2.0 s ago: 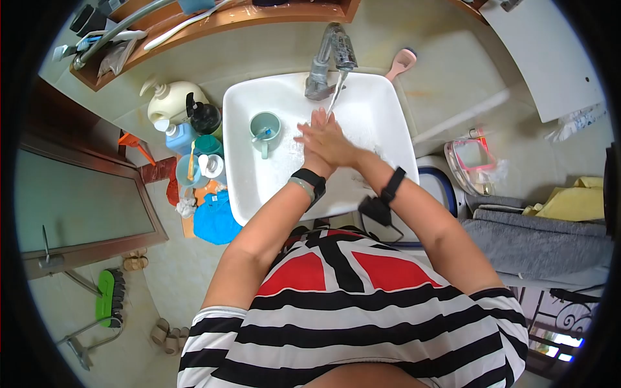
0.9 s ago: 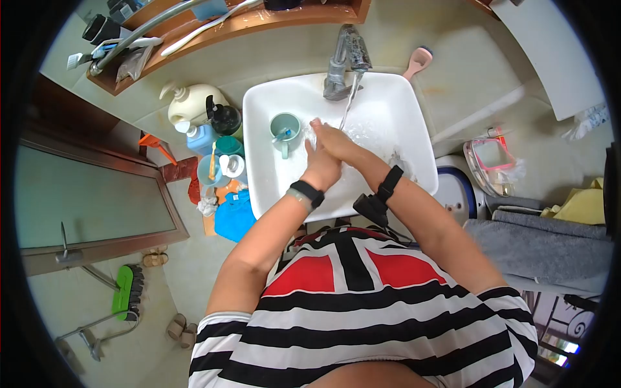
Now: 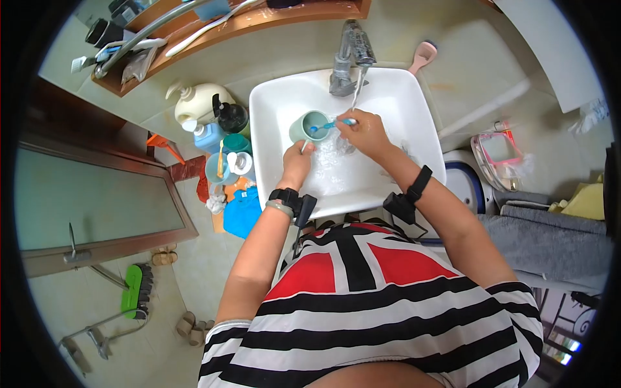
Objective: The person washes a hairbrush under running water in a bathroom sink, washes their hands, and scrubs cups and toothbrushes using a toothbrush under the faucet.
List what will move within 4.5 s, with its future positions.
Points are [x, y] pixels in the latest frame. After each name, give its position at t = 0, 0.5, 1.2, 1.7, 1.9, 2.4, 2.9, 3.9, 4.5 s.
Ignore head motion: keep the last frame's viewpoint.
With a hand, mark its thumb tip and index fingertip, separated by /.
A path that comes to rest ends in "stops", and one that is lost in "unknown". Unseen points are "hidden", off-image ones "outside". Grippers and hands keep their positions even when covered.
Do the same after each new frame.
mint green mug: [310, 128] [335, 129] [334, 129] [332, 129] [337, 132] [343, 148] [344, 139] [349, 141] [348, 133]
blue and white toothbrush: [335, 124] [355, 128] [352, 141] [352, 153] [356, 134] [347, 141] [351, 138] [381, 131] [372, 133]
left hand: [311, 140]/[312, 148] [331, 144]/[330, 146] [327, 142]/[325, 140] [324, 141]/[319, 137] [321, 139]/[321, 139] [327, 145]/[326, 152] [329, 140]/[326, 141] [347, 130]/[336, 127] [351, 141]/[327, 123]
right hand: [341, 125]/[340, 122] [371, 134]/[366, 127] [370, 152]/[365, 148] [370, 159]/[368, 152] [373, 140]/[372, 140] [369, 139]/[362, 137] [361, 141]/[364, 146] [398, 151]/[393, 135] [379, 159]/[376, 139]

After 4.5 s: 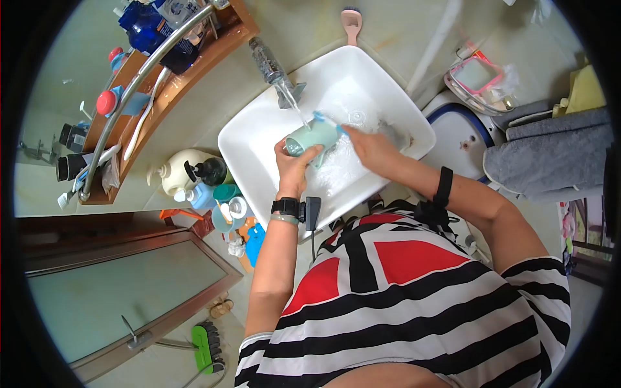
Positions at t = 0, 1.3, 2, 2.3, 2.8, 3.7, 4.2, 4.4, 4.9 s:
blue and white toothbrush: [337, 126] [337, 125] [346, 118] [336, 134] [339, 149] [343, 151] [338, 133] [329, 152] [332, 151]
left hand: [318, 145]/[292, 137] [286, 136]/[310, 136] [288, 131]/[310, 131] [284, 127]/[304, 126] [288, 130]/[301, 127] [286, 138]/[310, 135] [293, 140]/[319, 137] [293, 143]/[319, 137] [293, 146]/[318, 140]
right hand: [351, 149]/[341, 131] [361, 148]/[345, 126] [368, 143]/[354, 124] [364, 151]/[350, 130] [357, 162]/[346, 144] [368, 168]/[355, 149] [365, 149]/[352, 134] [356, 152]/[344, 139] [359, 153]/[348, 139]

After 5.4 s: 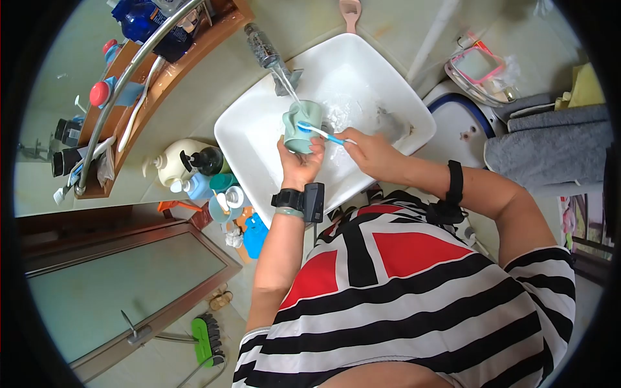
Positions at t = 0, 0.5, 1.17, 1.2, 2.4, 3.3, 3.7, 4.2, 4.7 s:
mint green mug: [302, 126] [302, 128] [302, 122] [304, 122] [290, 123] [269, 148] [259, 160] stops
blue and white toothbrush: [329, 136] [331, 140] [327, 129] [323, 129] [324, 121] [328, 133] stops
left hand: [288, 129]/[311, 124] [287, 130]/[302, 124] [287, 122]/[309, 121] [289, 122]/[310, 121] [310, 132]/[282, 119] [310, 120]/[299, 116] [296, 110]/[297, 111] [300, 102]/[309, 100] [289, 98]/[313, 106]
right hand: [347, 145]/[339, 135] [350, 151]/[342, 142] [355, 136]/[342, 123] [353, 136]/[340, 123] [342, 125]/[335, 117] [342, 133]/[333, 139] [340, 134]/[331, 138] [335, 136]/[329, 138] [329, 135]/[328, 144]

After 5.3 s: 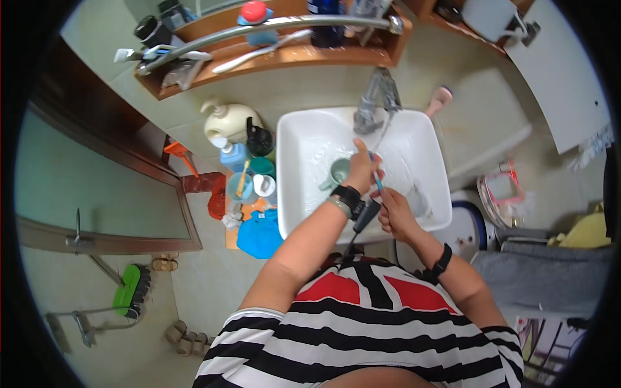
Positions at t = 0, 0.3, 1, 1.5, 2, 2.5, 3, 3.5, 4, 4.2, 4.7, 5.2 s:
mint green mug: [339, 173] [339, 173] [344, 173] [358, 171] [364, 164] [364, 173] [360, 175] [354, 177] [368, 180] [376, 181] [372, 174] [350, 169]
blue and white toothbrush: [377, 178] [378, 180] [370, 174] [376, 166] [383, 157] [407, 164] [396, 164] [401, 164] [448, 145] [536, 48] hidden outside
left hand: [366, 138]/[378, 158] [373, 152]/[376, 153] [346, 189]/[329, 160] [355, 187]/[352, 158] [355, 181]/[350, 149] [360, 175]/[347, 157] [358, 181]/[345, 158] [349, 190]/[338, 163] [363, 170]/[347, 167] [359, 161]/[358, 167] [364, 159]/[362, 158] [363, 179]/[349, 152]
right hand: [384, 186]/[375, 195] [387, 185]/[378, 197] [380, 175]/[377, 169] [363, 168]/[367, 168] [392, 161]/[392, 156] [428, 162]/[424, 169] [419, 165]/[407, 172] [421, 169]/[411, 172] [467, 154]/[465, 145] [538, 73]/[536, 68] outside unknown

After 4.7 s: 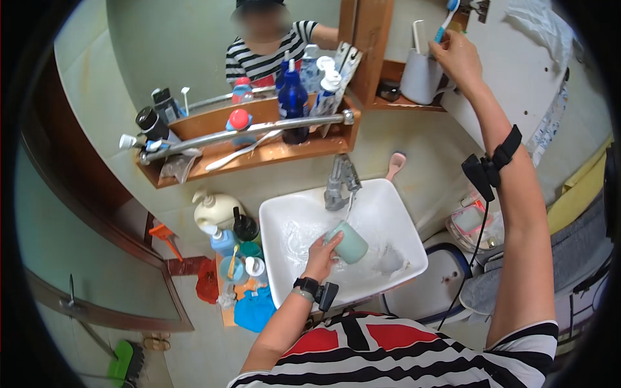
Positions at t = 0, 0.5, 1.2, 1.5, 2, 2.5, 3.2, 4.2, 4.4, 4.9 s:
mint green mug: [346, 242] [332, 241] [331, 245] stops
blue and white toothbrush: [443, 26] [440, 47] [440, 47] [440, 47] [440, 47] [440, 47] [440, 47] [440, 47] hidden hidden
white toothbrush: [240, 152] [240, 152] [240, 152] [240, 152] [240, 152] [240, 152] [219, 163] [353, 173] [361, 189] [356, 211]
small white plastic tool: hidden hidden [155, 147] [155, 147] [155, 147] [183, 117] [202, 132] stops
left hand: [339, 232]/[337, 231] [341, 248]/[325, 228] [336, 256]/[325, 231] [334, 258]/[322, 233] [333, 259]/[317, 236] [330, 261]/[316, 238] [330, 262]/[318, 239] [318, 253]/[308, 233] [323, 232]/[311, 216] [339, 210]/[341, 206]
right hand: [433, 38]/[441, 39] [441, 43]/[461, 34] [180, 171]/[180, 158] [221, 168]/[219, 156] [169, 154]/[159, 136] [191, 128]/[185, 124] [226, 169]/[214, 155] [375, 165]/[373, 162] [389, 183]/[382, 185] [385, 204]/[378, 207]

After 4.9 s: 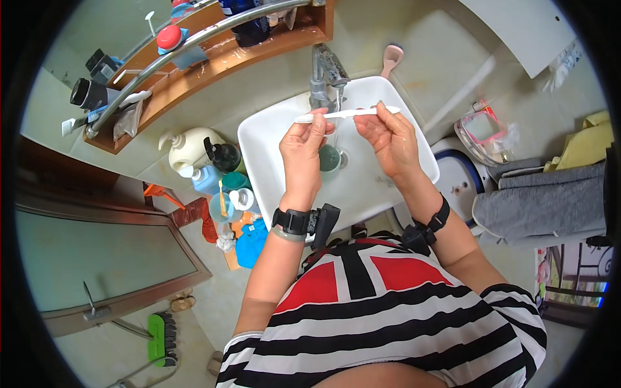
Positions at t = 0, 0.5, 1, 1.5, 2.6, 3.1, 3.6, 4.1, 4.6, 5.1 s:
mint green mug: [328, 160] [328, 160] [328, 160] [328, 160] [327, 159] [330, 154] [323, 147] [323, 143] [325, 142] [320, 139]
white toothbrush: [347, 113] [335, 120] [316, 131] [328, 87] [356, 135] [348, 160] [353, 145] [357, 129] [353, 79] [350, 79]
left hand: [322, 114]/[326, 109] [319, 116]/[322, 114] [318, 131]/[318, 126] [307, 156]/[301, 153] [340, 165]/[323, 143] [310, 139]/[324, 145] [300, 138]/[325, 142] [302, 136]/[324, 138] [310, 130]/[315, 134] [315, 127]/[309, 132]
right hand: [384, 102]/[376, 106] [367, 115]/[365, 115] [338, 137]/[333, 133] [341, 103]/[337, 101] [365, 144]/[361, 141] [377, 168]/[361, 156] [377, 167]/[363, 150] [377, 149]/[368, 134] [346, 86]/[340, 92] [342, 94]/[341, 96]

